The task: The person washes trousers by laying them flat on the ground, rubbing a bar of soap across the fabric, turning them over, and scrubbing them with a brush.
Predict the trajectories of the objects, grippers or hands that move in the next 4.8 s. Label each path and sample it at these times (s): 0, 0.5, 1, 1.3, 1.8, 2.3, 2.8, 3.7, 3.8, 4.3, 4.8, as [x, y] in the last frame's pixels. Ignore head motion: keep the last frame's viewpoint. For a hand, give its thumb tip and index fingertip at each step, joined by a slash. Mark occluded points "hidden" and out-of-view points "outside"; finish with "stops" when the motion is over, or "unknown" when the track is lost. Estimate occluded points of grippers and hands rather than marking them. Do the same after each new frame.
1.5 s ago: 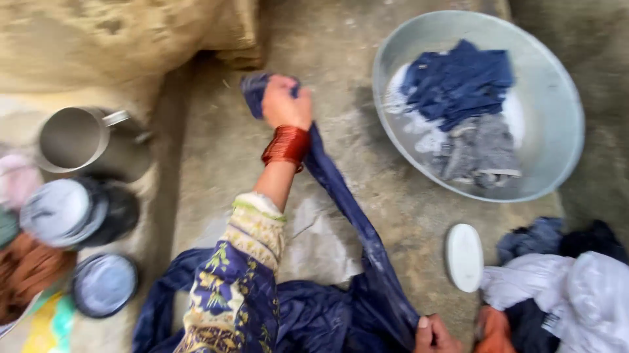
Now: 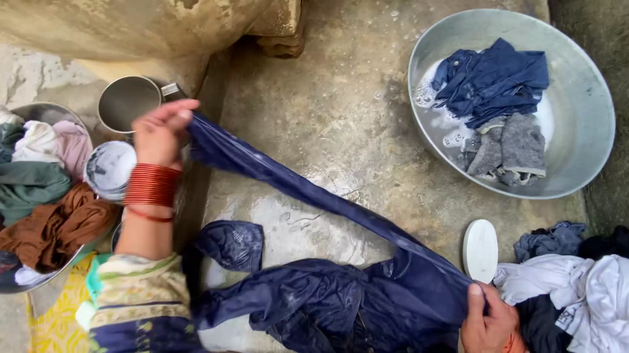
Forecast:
navy blue trousers: [378, 289] [376, 256] [371, 260] [336, 271] [349, 303] [377, 265] [375, 250] [362, 242] [357, 247] stops
white oval scrub brush with orange bristles: [481, 251] [481, 251] [481, 251] [481, 251] [481, 251] [481, 251] [481, 251] [480, 228] [462, 235] [439, 125] [399, 255]
left hand: [190, 114]/[189, 101] [314, 106]/[317, 73] [363, 293]/[374, 266] [329, 335]/[321, 310] [312, 272]/[308, 250] [344, 250]/[332, 240] [330, 156]/[325, 158] [391, 288]/[402, 254] [410, 302]/[421, 269] [414, 303]/[423, 270] [418, 312]/[429, 286]
right hand: [474, 288]/[471, 286] [432, 230]/[439, 212] [459, 330]/[459, 311] outside [423, 300]/[434, 295] [466, 340]/[458, 325] [402, 179]/[402, 179] [460, 245]/[487, 204] [452, 236]/[480, 191] [433, 138]/[445, 109] [395, 259]/[386, 223]

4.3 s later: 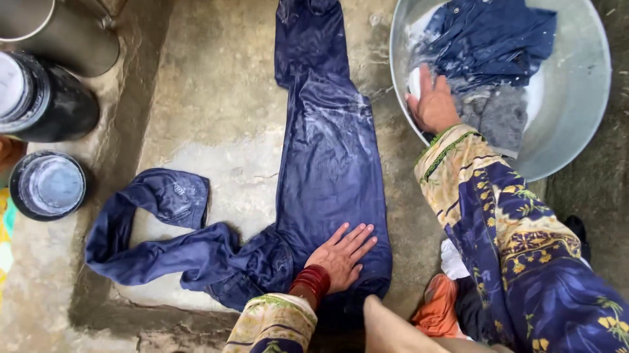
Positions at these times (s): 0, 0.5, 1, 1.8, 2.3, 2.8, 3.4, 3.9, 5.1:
navy blue trousers: [310, 211] [307, 209] [319, 220] [317, 215] [320, 214] [318, 214] [297, 217] [303, 215] [330, 197]
white oval scrub brush with orange bristles: [417, 86] [349, 223] [358, 235] [330, 126] [307, 118] [286, 113] [324, 182] [348, 167] [299, 234]
left hand: [358, 271]/[373, 240] [361, 279]/[376, 254] [362, 286]/[381, 273] [333, 289]/[356, 270] [334, 289]/[359, 268] [330, 291]/[357, 271] [351, 294]/[373, 262] [347, 298]/[372, 270] [363, 296]/[385, 275]
right hand: [408, 100]/[426, 68] [346, 227]/[340, 189] [356, 225]/[345, 197] [328, 160]/[329, 129] [301, 163]/[298, 131] [285, 148]/[275, 116] [329, 200]/[310, 170] [348, 197]/[336, 164] [293, 229]/[273, 210]

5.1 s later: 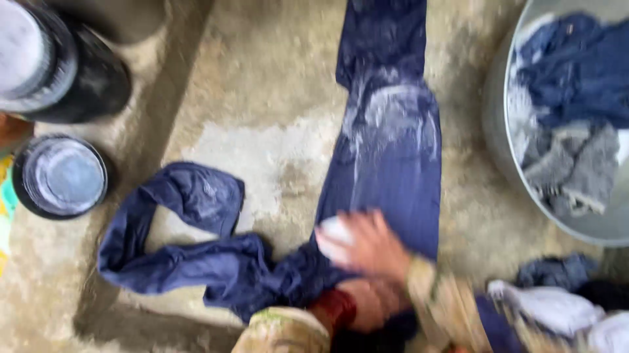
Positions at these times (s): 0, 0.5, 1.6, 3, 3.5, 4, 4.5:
navy blue trousers: [359, 196] [373, 205] [322, 222] [353, 212] [354, 203] [351, 205] [355, 199]
white oval scrub brush with orange bristles: [335, 238] [422, 145] [368, 233] [368, 29] [351, 26] [388, 55] [386, 109]
left hand: [382, 302]/[408, 285] [342, 174]/[349, 138] [353, 280]/[376, 261] [366, 278]/[392, 259] [370, 280]/[396, 258] [374, 282]/[399, 260] [379, 279]/[399, 257]
right hand: [329, 231]/[313, 210] [398, 159]/[414, 147] [367, 242]/[381, 205] [351, 68]/[358, 21] [338, 63]/[343, 24] [377, 84]/[385, 43] [377, 126]/[377, 88]

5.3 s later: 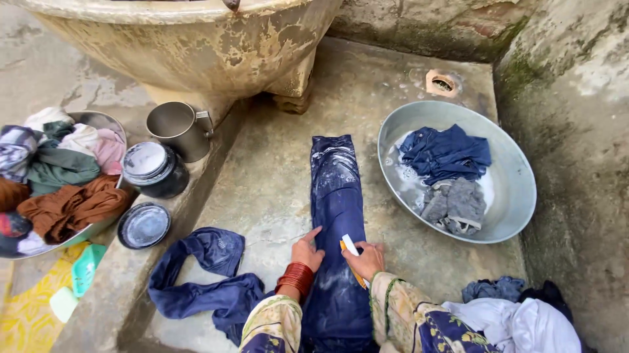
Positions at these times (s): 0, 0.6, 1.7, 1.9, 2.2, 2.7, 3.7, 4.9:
navy blue trousers: [334, 275] [344, 286] [342, 265] [339, 270] [341, 258] stops
white oval scrub brush with orange bristles: [352, 255] [401, 300] [332, 196] [334, 226] [324, 174] [322, 172] [338, 208] [407, 233]
left hand: [320, 253]/[320, 227] [325, 295]/[330, 283] [362, 298]/[374, 273] [362, 305]/[372, 286] [362, 297]/[374, 272] [361, 300]/[372, 275] [365, 305]/[374, 276] [371, 313]/[386, 275]
right hand: [344, 254]/[354, 246] [389, 299]/[383, 290] [320, 199]/[313, 177] [326, 228]/[322, 205] [312, 191]/[308, 170] [311, 190]/[306, 166] [331, 220]/[322, 195] [393, 237]/[400, 215]

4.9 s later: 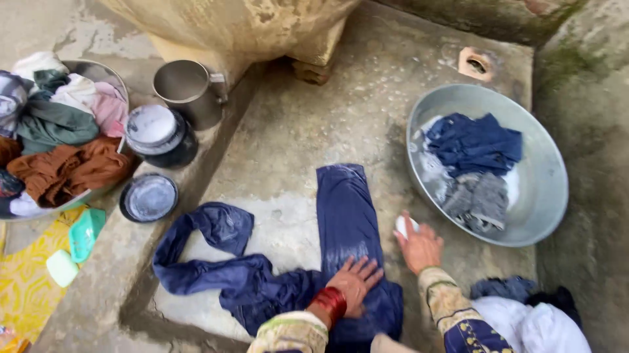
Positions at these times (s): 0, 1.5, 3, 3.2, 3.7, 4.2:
navy blue trousers: [339, 250] [405, 210] [327, 241] [330, 230] [323, 166] [321, 162]
white oval scrub brush with orange bristles: [407, 228] hidden [458, 259] stops
left hand: [365, 310]/[383, 272] [362, 58]/[348, 42] [234, 241]/[228, 222] [289, 167]/[266, 149] [271, 149]/[256, 109] [257, 210]/[270, 203]
right hand: [394, 234]/[404, 212] [453, 282]/[441, 225] [392, 266]/[405, 256] [372, 193]/[389, 189] [367, 165]/[390, 136] [386, 209]/[387, 204]

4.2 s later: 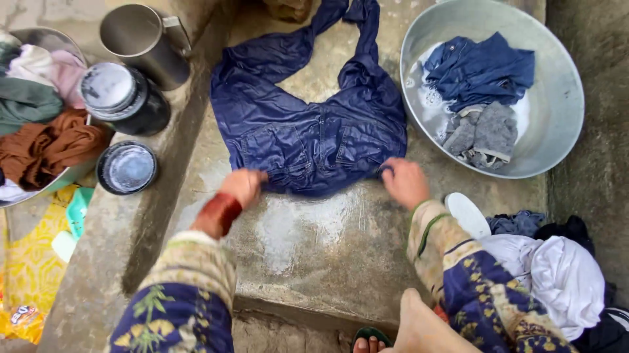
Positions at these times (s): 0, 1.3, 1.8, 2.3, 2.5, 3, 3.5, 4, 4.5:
navy blue trousers: [314, 127] [314, 182] [308, 180] [312, 182] [314, 184] [310, 188] [316, 184] [325, 183] [321, 188]
white oval scrub brush with orange bristles: [467, 215] [438, 149] [418, 105] [383, 176] [382, 128] [371, 126] [361, 113] [362, 110] [329, 130]
left hand: [254, 185]/[267, 176] [376, 277]/[394, 261] [380, 284]/[397, 257] [386, 272]/[397, 246] [384, 271]/[397, 245] [381, 266]/[393, 242] [358, 267]/[370, 245] [363, 271]/[376, 251] [365, 276]/[379, 254]
right hand: [388, 171]/[389, 165] [431, 161]/[457, 127] [415, 111]/[426, 88] [379, 183]/[381, 155] [375, 145]/[378, 118] [365, 140]/[367, 115] [349, 131]/[352, 104] [346, 129]/[352, 105] [319, 148]/[315, 123]

